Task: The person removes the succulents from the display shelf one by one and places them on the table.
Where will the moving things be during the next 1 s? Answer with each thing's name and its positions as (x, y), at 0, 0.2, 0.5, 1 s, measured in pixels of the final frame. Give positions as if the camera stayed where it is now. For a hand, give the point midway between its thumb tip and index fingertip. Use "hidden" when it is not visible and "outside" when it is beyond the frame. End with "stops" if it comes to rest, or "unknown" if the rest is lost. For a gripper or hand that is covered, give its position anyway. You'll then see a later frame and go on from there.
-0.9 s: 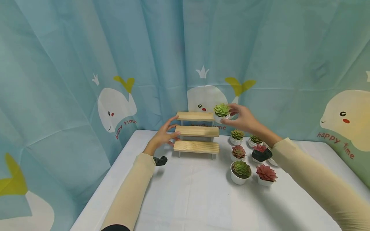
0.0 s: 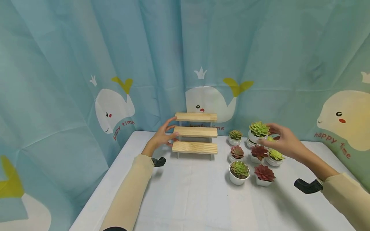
green succulent in white pot: (258, 132) (267, 139) (279, 154) (286, 169)
right hand: (261, 133) (270, 141) (281, 154) (288, 171)

